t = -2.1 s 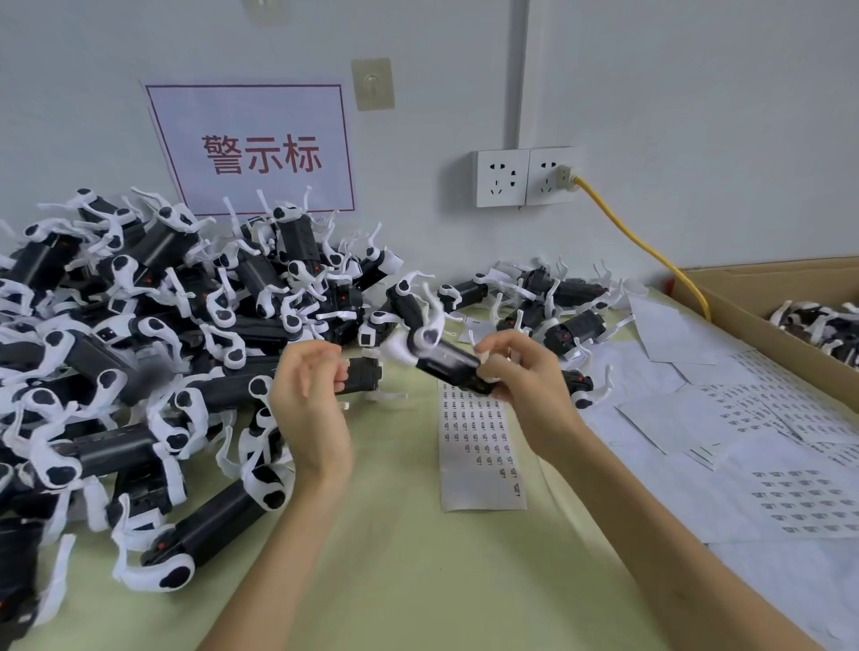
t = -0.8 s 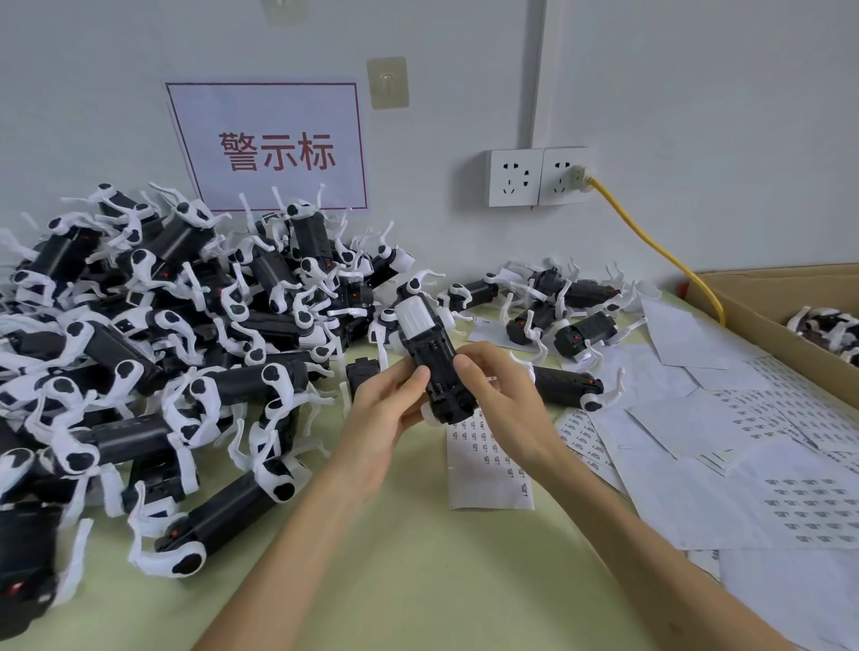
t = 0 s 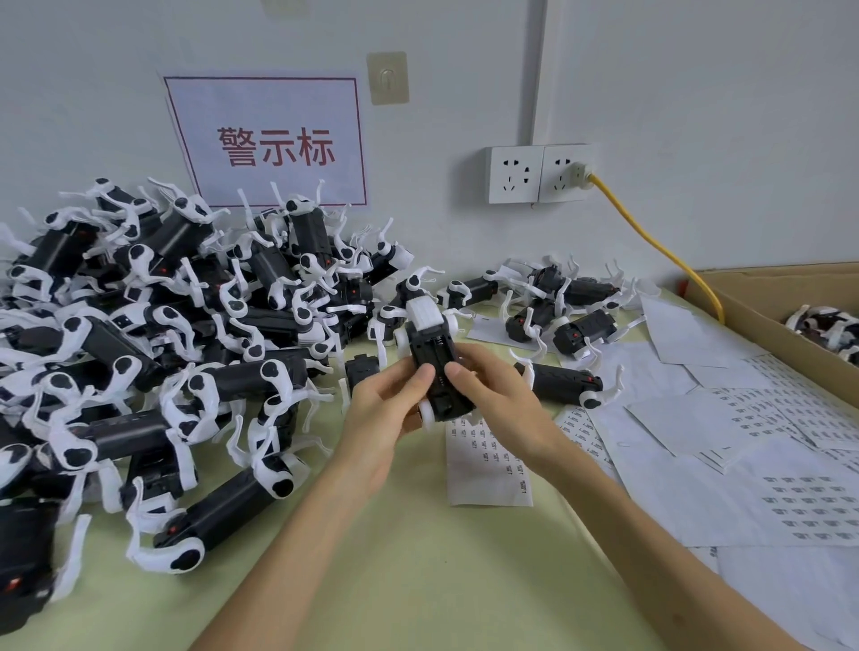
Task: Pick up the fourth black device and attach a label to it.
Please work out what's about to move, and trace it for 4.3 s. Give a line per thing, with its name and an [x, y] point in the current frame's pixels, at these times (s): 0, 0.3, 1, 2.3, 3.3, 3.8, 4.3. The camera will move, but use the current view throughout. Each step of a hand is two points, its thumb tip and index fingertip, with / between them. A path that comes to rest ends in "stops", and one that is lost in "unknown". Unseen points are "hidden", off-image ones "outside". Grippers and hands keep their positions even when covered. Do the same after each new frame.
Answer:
black robot dog toy with white legs: [438, 365] [445, 358] [425, 358] [406, 386] [411, 391] stops
white sticker label sheet: [485, 455] [485, 455] [485, 455] [488, 410] [465, 388] [464, 394] [467, 396]
left hand: [436, 366]/[450, 355] [418, 367]/[445, 342] [439, 364]/[459, 384] [446, 390]/[446, 385] [452, 399]/[456, 361] [453, 403]/[457, 368] [455, 406]/[461, 369]
right hand: [446, 364]/[434, 353] [421, 403]/[440, 343] [439, 383]/[432, 343] [470, 392]/[473, 360] [463, 378]/[462, 363] [462, 383]/[462, 380] [472, 373]/[465, 380]

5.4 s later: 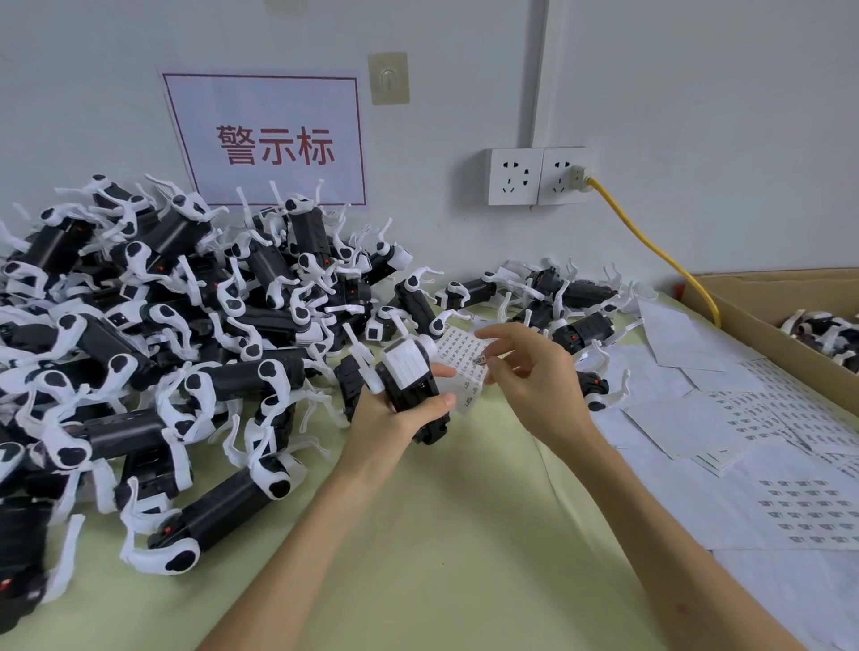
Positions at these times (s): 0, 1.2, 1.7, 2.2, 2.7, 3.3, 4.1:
black robot dog toy with white legs: [413, 389] [420, 396] [429, 393] [422, 385] [394, 367] [460, 302] [430, 381]
white sticker label sheet: [460, 365] [471, 388] [484, 389] [484, 383] [489, 424] stops
left hand: [448, 397]/[449, 377] [458, 403]/[466, 381] [462, 387]/[474, 370] [426, 355]/[452, 353] [372, 337]/[411, 314] [426, 379]/[448, 383] [421, 358]/[462, 366]
right hand: [499, 363]/[476, 339] [472, 364]/[469, 370] [484, 355]/[480, 360] [503, 343]/[505, 338] [403, 430]/[448, 318] [502, 320]/[509, 298] [507, 326]/[505, 313]

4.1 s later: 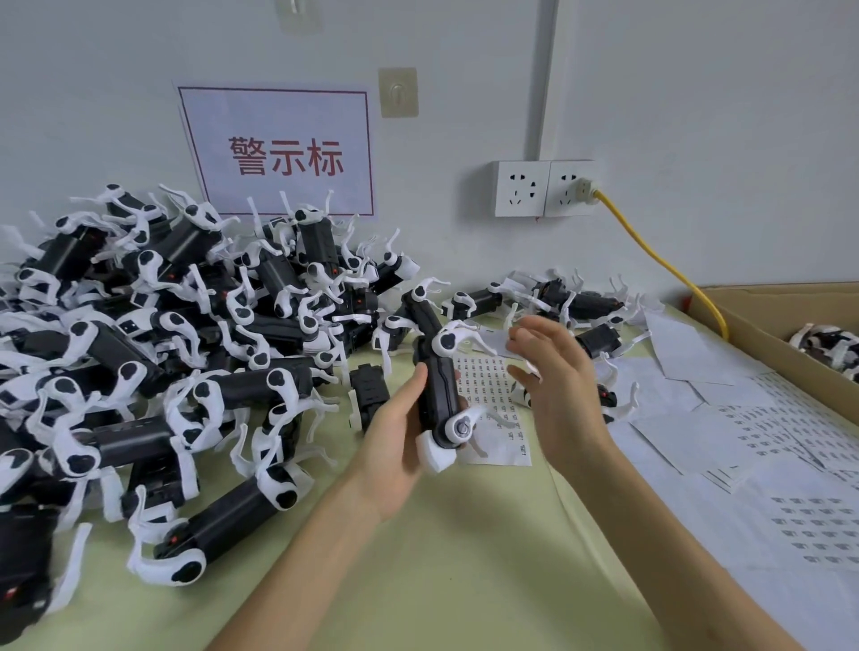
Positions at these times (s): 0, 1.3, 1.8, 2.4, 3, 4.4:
left hand: [429, 369]/[471, 377] [442, 377]/[459, 372] [445, 381]/[456, 373] [449, 385]/[455, 375] [463, 396]/[462, 366] [465, 384]/[478, 366]
right hand: [516, 338]/[513, 324] [465, 368]/[465, 381] [465, 369]/[467, 381] [467, 371]/[474, 386] [461, 369]/[475, 393] [457, 379]/[446, 383]

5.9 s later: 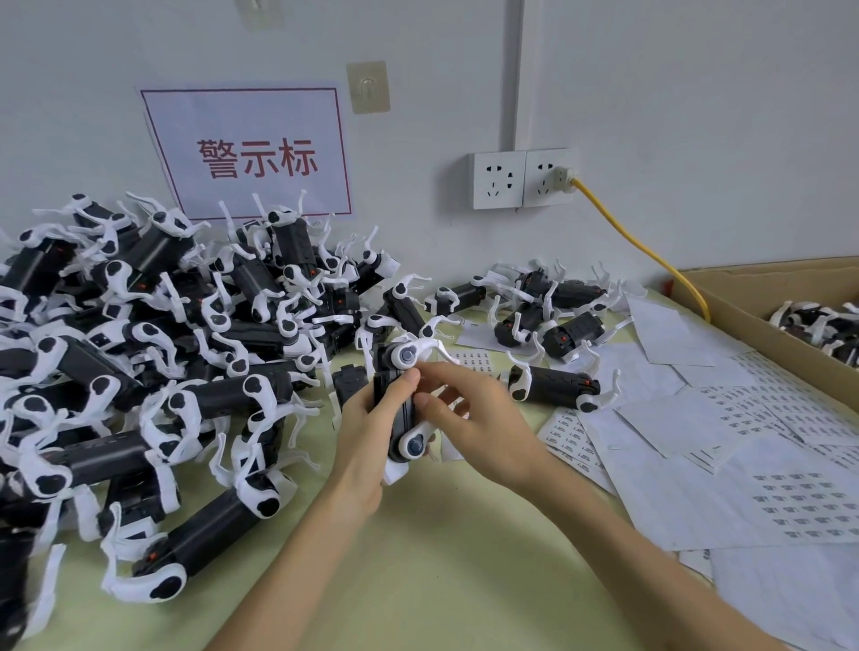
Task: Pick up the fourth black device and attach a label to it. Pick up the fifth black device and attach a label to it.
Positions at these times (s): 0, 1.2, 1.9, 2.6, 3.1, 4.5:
black robot dog toy with white legs: [397, 400] [421, 416] [445, 454] hidden hidden hidden
black robot dog toy with white legs: [350, 388] [350, 388] [350, 388] [345, 382] [409, 392] [418, 377]
left hand: [418, 370]/[432, 376] [435, 387]/[458, 415] [473, 411]/[478, 452] [361, 401]/[386, 387] [370, 372]/[364, 352] [419, 371]/[445, 373]
right hand: [423, 395]/[399, 379] [483, 339]/[457, 338] [451, 387]/[456, 414] [545, 308]/[525, 310] [428, 382]/[435, 391] [428, 396]/[421, 348]

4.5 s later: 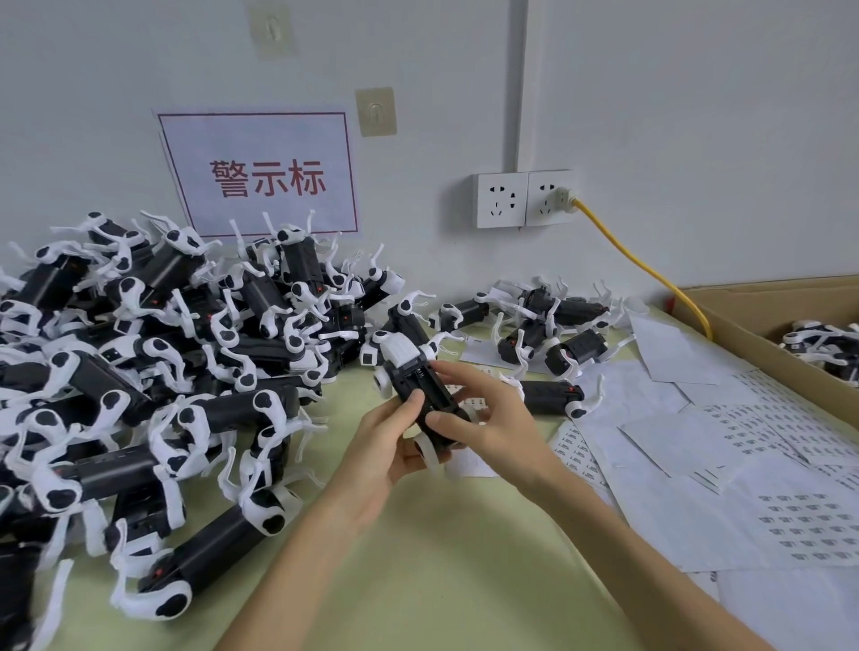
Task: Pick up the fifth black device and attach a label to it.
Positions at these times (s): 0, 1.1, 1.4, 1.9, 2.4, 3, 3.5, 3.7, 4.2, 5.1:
black robot dog toy with white legs: [424, 395] [392, 405] [391, 413] [386, 412] [401, 429] [398, 420] [393, 408] [405, 411] [425, 423] [434, 437]
white sticker label sheet: [471, 436] [463, 408] [448, 426] [445, 427] [448, 422] [446, 418] [443, 407] [446, 407] [462, 410] [471, 431]
left hand: [424, 388]/[450, 390] [397, 370]/[368, 458] [398, 377]/[418, 407] [394, 382]/[407, 406] [414, 395]/[419, 413] [410, 388]/[417, 413] [400, 382]/[416, 393] [411, 387]/[430, 398] [438, 412]/[447, 413] [445, 428]/[451, 429]
right hand: [433, 414]/[427, 365] [451, 452]/[460, 398] [454, 443]/[447, 388] [441, 471]/[461, 398] [444, 453]/[444, 398] [464, 429]/[446, 389] [489, 394]/[462, 370] [467, 384]/[457, 372] [445, 400]/[449, 383] [470, 385]/[461, 396]

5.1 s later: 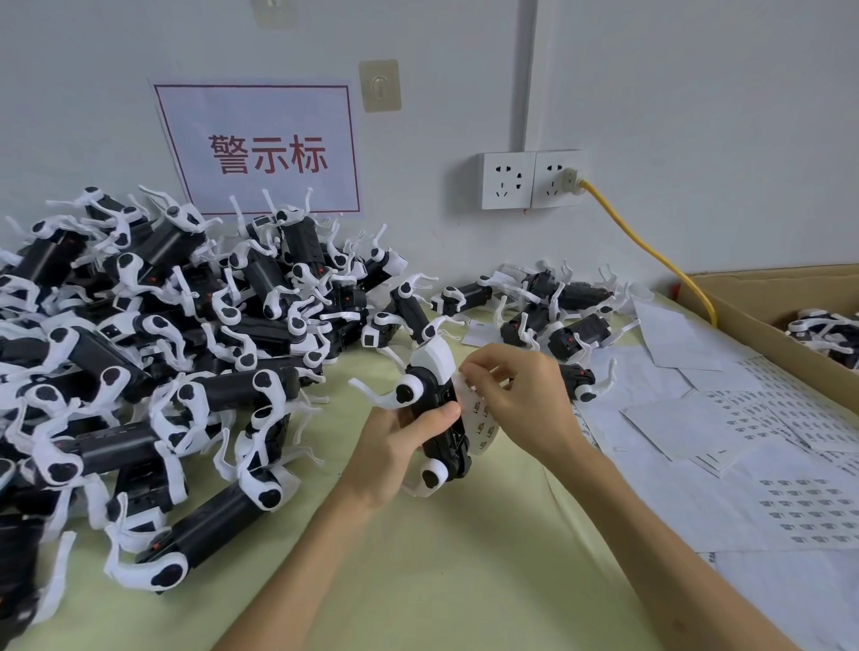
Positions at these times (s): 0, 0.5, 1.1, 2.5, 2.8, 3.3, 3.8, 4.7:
black robot dog toy with white legs: [436, 416] [404, 391] [415, 394] [457, 332] [466, 360] [456, 385] [422, 375] [436, 379]
white sticker label sheet: [475, 409] [449, 402] stops
left hand: [448, 408]/[453, 410] [420, 367]/[430, 357] [416, 371]/[448, 375] [418, 404]/[442, 402] [389, 368]/[416, 368] [455, 394]/[466, 407] [426, 367]/[444, 372] [446, 383]/[441, 361]
right hand: [472, 367]/[464, 377] [483, 366]/[460, 332] [458, 358]/[462, 359] [492, 331]/[512, 314] [505, 322]/[503, 319] [479, 340]/[479, 324] [457, 359]/[456, 370] [461, 357]/[460, 373]

